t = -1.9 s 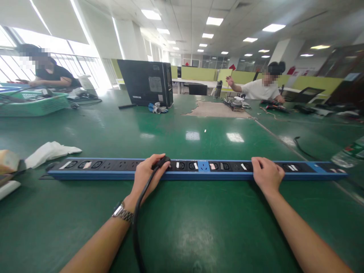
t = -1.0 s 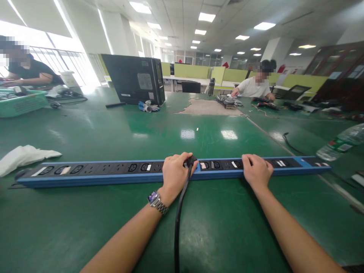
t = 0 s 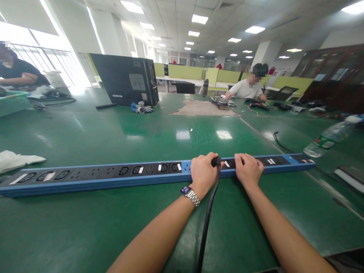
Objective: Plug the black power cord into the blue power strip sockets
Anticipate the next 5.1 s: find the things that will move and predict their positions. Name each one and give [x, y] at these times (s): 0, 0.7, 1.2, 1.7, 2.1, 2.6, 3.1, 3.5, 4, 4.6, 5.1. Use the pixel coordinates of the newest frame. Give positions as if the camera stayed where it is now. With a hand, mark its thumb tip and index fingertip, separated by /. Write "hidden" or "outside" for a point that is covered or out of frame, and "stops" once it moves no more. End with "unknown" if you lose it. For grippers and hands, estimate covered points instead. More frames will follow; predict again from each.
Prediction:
black power cord with plug: [217, 162] [228, 166] [163, 152] [145, 167] [145, 168] [184, 162] [189, 166] [211, 161] [226, 164] [224, 164] [212, 145]
left hand: [222, 163]/[217, 156] [223, 167]/[225, 162] [172, 154]/[167, 146] [153, 167]/[150, 158] [151, 170]/[148, 163] [186, 164]/[183, 157] [191, 167]/[189, 161] [215, 162]/[211, 156] [225, 162]/[223, 160] [225, 163]/[223, 162] [216, 150]/[212, 142]

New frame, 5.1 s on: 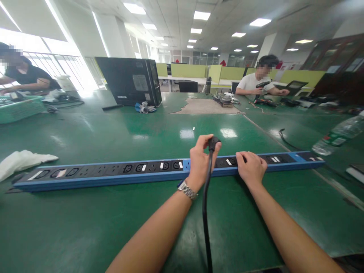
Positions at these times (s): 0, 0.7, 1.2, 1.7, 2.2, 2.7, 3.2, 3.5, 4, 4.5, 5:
black power cord with plug: [213, 143] [151, 165] [180, 161] [188, 163] [218, 159] [221, 159] [229, 165] [218, 158] [227, 162] [228, 164] [181, 150]
left hand: [217, 148]/[213, 140] [157, 167]/[159, 161] [183, 160]/[184, 155] [193, 165]/[193, 159] [221, 160]/[220, 156] [227, 159]/[224, 157] [228, 163]/[228, 158] [225, 159]/[222, 154] [226, 163]/[227, 157] [225, 165]/[228, 160] [189, 150]/[186, 142]

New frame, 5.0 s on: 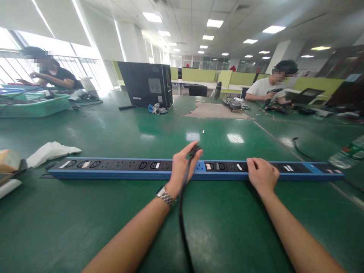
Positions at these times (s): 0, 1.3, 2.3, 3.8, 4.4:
black power cord with plug: [194, 151] [201, 166] [233, 164] [175, 157] [200, 165]
left hand: [202, 151]/[198, 143] [204, 167]/[204, 160] [238, 166]/[233, 163] [183, 157]/[181, 152] [205, 166]/[204, 158]

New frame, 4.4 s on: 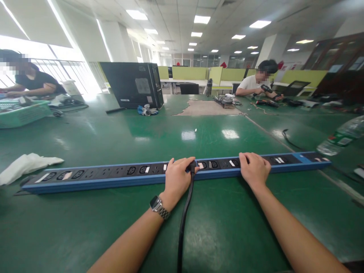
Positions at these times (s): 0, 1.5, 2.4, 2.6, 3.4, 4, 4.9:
black power cord with plug: [192, 165] [227, 159] [184, 153] [152, 162] [153, 168] [189, 162] [222, 159]
left hand: [197, 166]/[196, 158] [231, 159]/[227, 156] [192, 153]/[189, 146] [160, 161]/[159, 155] [160, 169]/[159, 161] [195, 163]/[192, 156] [226, 160]/[224, 154]

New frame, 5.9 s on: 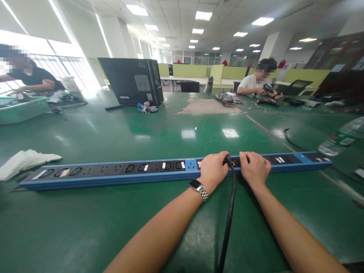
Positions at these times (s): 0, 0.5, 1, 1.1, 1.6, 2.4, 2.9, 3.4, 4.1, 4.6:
black power cord with plug: [229, 160] [207, 144] [152, 165] [151, 165] [187, 162] [221, 159] [223, 157] [228, 161] [152, 165] [189, 162]
left hand: [227, 162]/[229, 156] [210, 149]/[206, 140] [158, 168]/[158, 160] [157, 166]/[157, 158] [193, 163]/[193, 156] [227, 162]/[224, 154] [229, 160]/[227, 154] [229, 163]/[230, 156] [158, 167]/[158, 160] [192, 162]/[190, 155]

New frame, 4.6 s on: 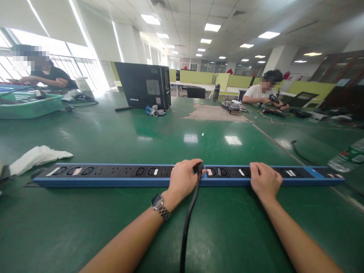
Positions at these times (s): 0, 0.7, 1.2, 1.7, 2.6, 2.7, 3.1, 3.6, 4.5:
black power cord with plug: [199, 168] [212, 162] [239, 168] [240, 169] [235, 167] [237, 168] [241, 166] [159, 167] [198, 168]
left hand: [203, 169]/[200, 161] [221, 167]/[217, 158] [241, 170]/[238, 163] [241, 171]/[241, 165] [240, 171]/[236, 165] [238, 171]/[236, 167] [245, 166]/[240, 158] [165, 169]/[164, 159] [207, 170]/[203, 162]

